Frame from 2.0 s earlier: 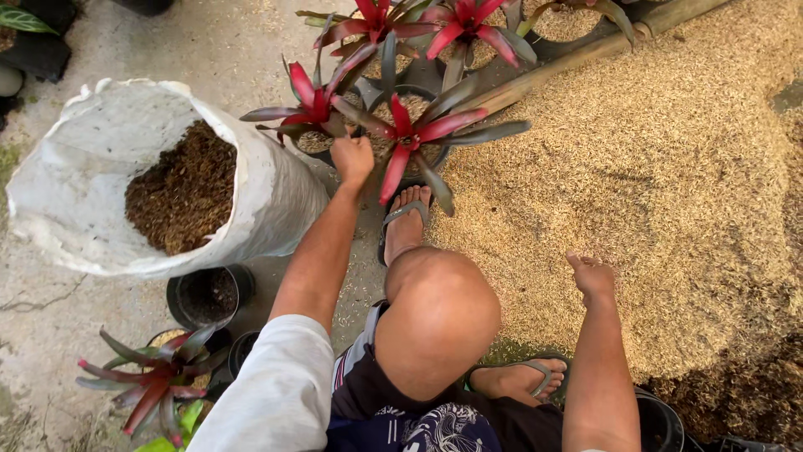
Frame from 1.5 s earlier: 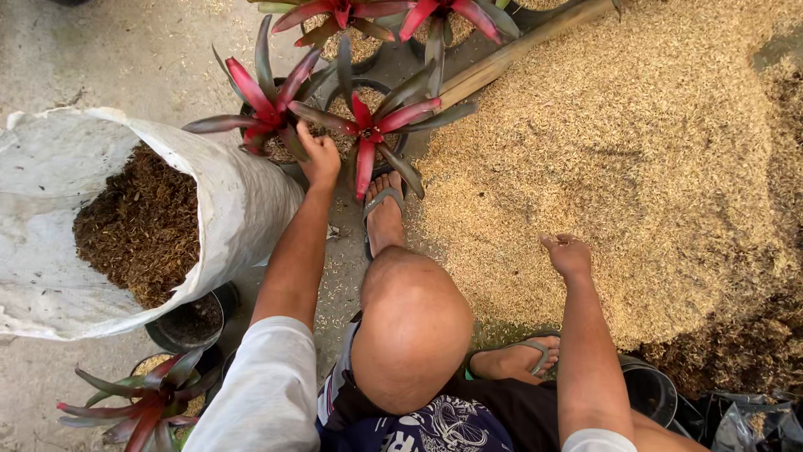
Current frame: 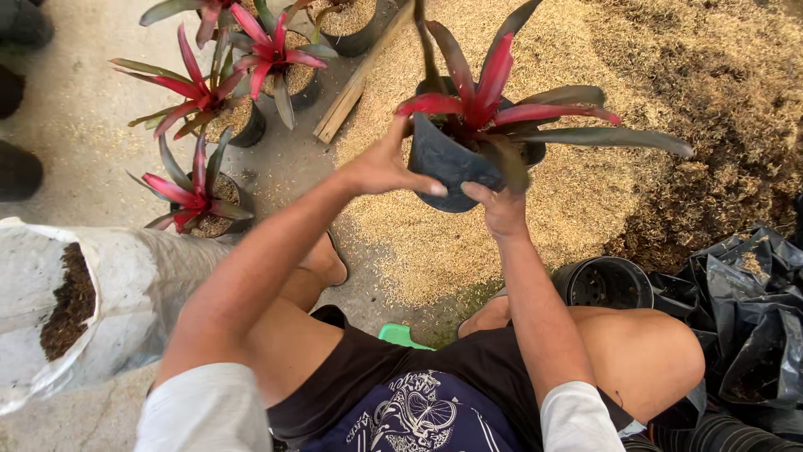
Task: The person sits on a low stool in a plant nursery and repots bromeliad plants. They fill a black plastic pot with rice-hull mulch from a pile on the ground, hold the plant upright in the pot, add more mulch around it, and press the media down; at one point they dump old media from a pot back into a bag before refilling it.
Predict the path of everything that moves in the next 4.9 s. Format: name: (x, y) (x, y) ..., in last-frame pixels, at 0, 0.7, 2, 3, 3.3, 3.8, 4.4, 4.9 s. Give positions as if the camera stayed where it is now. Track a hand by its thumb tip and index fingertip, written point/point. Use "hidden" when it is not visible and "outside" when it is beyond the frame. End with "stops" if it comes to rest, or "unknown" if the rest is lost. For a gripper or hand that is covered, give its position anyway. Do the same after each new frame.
red bromeliad with long dark leaves: (478, 117) (470, 147) (469, 153) (472, 143) (480, 142) (482, 134) (482, 100) (472, 103)
black plastic pot: (458, 163) (453, 191) (433, 181) (436, 180) (441, 177) (442, 171) (443, 159) (438, 158)
left hand: (436, 187)/(425, 110) (448, 214)/(428, 145) (399, 176)/(433, 164) (397, 175)/(433, 159) (401, 177)/(436, 161) (403, 175)/(435, 159) (415, 176)/(435, 156) (406, 173)/(431, 155)
right hand: (459, 188)/(485, 137) (455, 205)/(478, 160) (458, 179)/(459, 161) (458, 185)/(465, 157) (459, 169)/(463, 151) (465, 159)/(478, 148) (448, 130)/(479, 130) (454, 126)/(472, 123)

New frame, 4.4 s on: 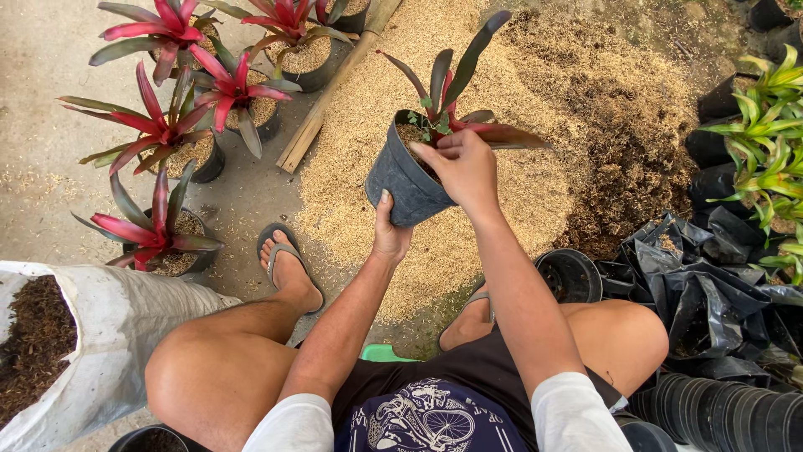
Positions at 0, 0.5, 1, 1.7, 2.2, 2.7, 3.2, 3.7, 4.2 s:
red bromeliad with long dark leaves: (445, 116) (439, 120) (429, 124) (422, 123) (430, 113) (250, 153) outside (45, 236) (76, 228)
black plastic pot: (409, 176) (404, 176) (403, 175) (389, 166) (396, 160) (287, 27) outside outside outside
left hand: (384, 194)/(398, 176) (375, 193)/(394, 177) (369, 191)/(388, 177) (358, 186)/(380, 167) (369, 183)/(389, 166) (197, 54)/(222, 27) outside outside outside
right hand: (415, 146)/(440, 146) (418, 144)/(432, 141) (431, 140)/(432, 144) (424, 167)/(427, 168) (407, 153)/(416, 132) outside outside (26, 282)/(19, 264) (63, 267)/(72, 239)

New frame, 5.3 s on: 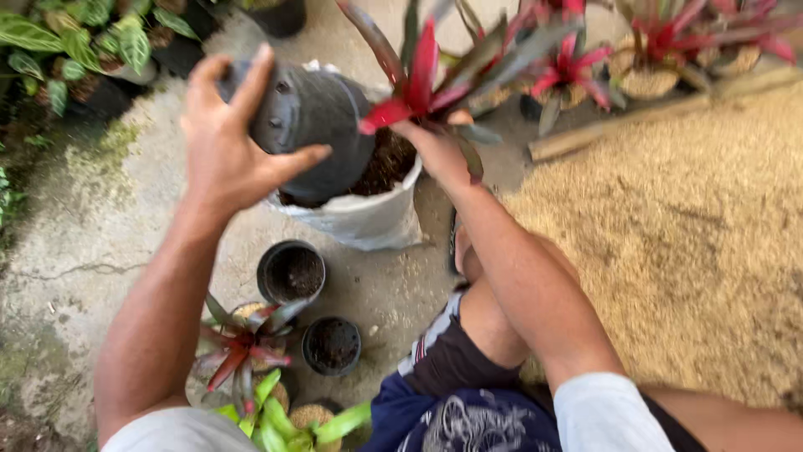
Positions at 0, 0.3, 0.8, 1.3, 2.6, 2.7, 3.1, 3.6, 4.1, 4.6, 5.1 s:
red bromeliad with long dark leaves: (420, 107) (419, 101) (413, 50) (438, 61) (427, 93) (430, 92) (423, 104) (412, 115) (413, 117) (410, 119) (395, 107)
black plastic pot: (307, 132) (265, 102) (194, 112) (258, 121) (396, 301) (407, 296) (413, 281) stops
left hand: (329, 165)/(285, 65) (263, 142)/(173, 33) (193, 149)/(95, 62) (256, 138)/(190, 51) (357, 303)/(378, 294) (373, 292)/(400, 286) (381, 285)/(389, 290) (284, 161)/(288, 181) (268, 165)/(253, 158) (326, 170)/(325, 172) (344, 164)/(324, 137)
right hand: (396, 119)/(399, 105) (395, 115)/(398, 104) (390, 73)/(400, 79) (417, 73)/(425, 84) (418, 99)/(428, 110) (423, 104)/(432, 111) (416, 123)/(416, 115) (403, 127)/(416, 121) (403, 128)/(412, 126) (397, 133)/(408, 129) (384, 121)/(391, 110)

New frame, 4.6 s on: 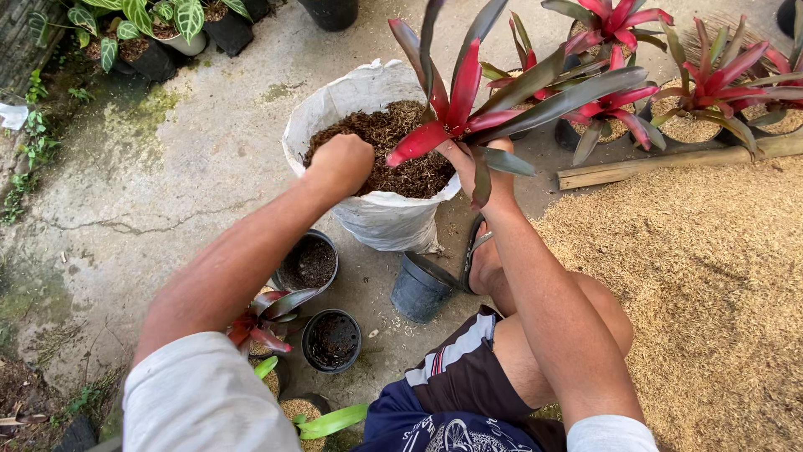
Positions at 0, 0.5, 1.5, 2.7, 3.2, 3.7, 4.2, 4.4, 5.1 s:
red bromeliad with long dark leaves: (454, 128) (445, 113) (400, 99) (388, 115) (388, 115) (388, 115) hidden hidden hidden
black plastic pot: (423, 288) (423, 288) (423, 288) (423, 288) (414, 287) (503, 194) (627, 226) (595, 236) (560, 300)
left hand: (356, 165)/(354, 168) (378, 162)/(362, 133) (400, 139)/(387, 96) (303, 257)/(294, 251) (391, 256)/(380, 274) (455, 169)/(446, 160) (562, 192)/(572, 177) (525, 218)/(531, 207) (504, 292)/(505, 286)
right hand: (436, 139)/(447, 137) (427, 125)/(435, 116) (394, 141)/(414, 104) (658, 248)/(676, 243) (596, 350)/(606, 357) (552, 348)/(566, 351) (469, 323)/(469, 300) (486, 320)/(489, 292) (646, 312)/(698, 298)

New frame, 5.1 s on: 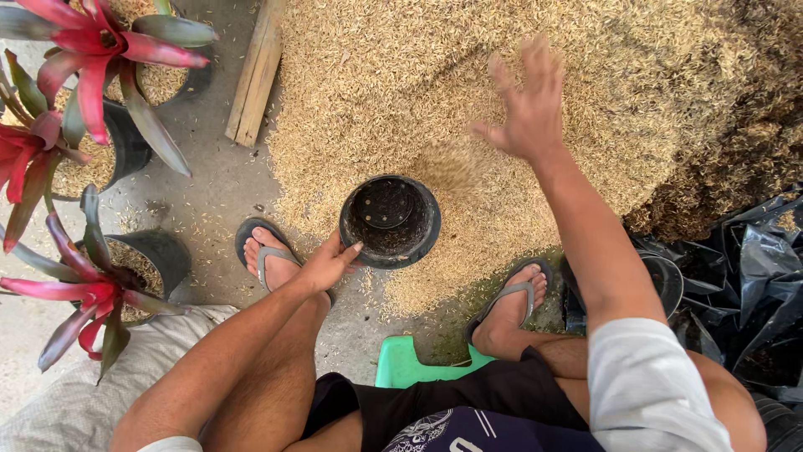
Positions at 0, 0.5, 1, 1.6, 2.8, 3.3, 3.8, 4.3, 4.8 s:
left hand: (359, 245)/(358, 229) (372, 233)/(361, 212) (357, 198)/(336, 173) (337, 191)/(318, 174) (333, 182)/(325, 161) (328, 192)/(321, 175) (325, 192)/(313, 173) (323, 194)/(311, 172) (323, 199)/(312, 178)
right hand: (463, 129)/(485, 65) (483, 158)/(540, 136) (478, 119)/(522, 146) (488, 167)/(478, 141) (489, 167)/(493, 178) (480, 113)/(484, 128) (500, 131)/(478, 117) (437, 184)/(442, 167) (516, 149)/(536, 140)

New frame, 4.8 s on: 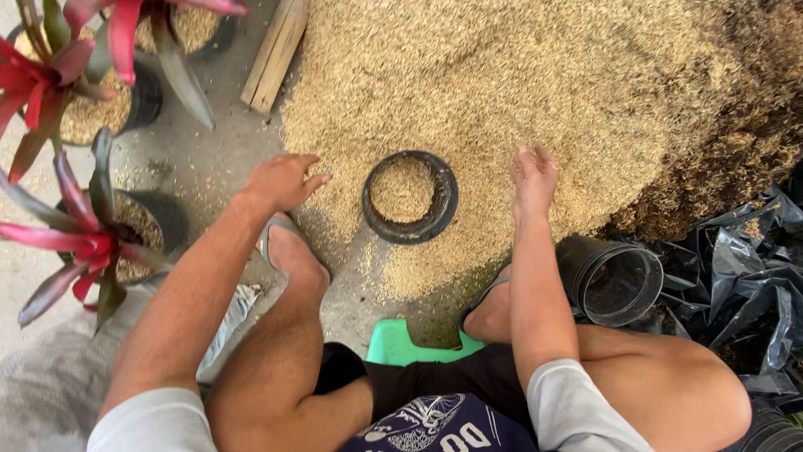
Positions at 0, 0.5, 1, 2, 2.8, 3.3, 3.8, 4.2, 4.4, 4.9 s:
left hand: (328, 178)/(317, 157) (334, 184)/(324, 165) (333, 176)/(321, 155) (325, 183)/(312, 160) (379, 171)/(362, 120) (336, 147)/(297, 115) (341, 145)/(306, 108) (326, 169)/(301, 127) (318, 163)/(295, 118) (343, 166)/(318, 124)
right hand: (517, 144)/(534, 140) (461, 91)/(527, 93) (484, 146)/(492, 136) (415, 189)/(414, 179) unknown

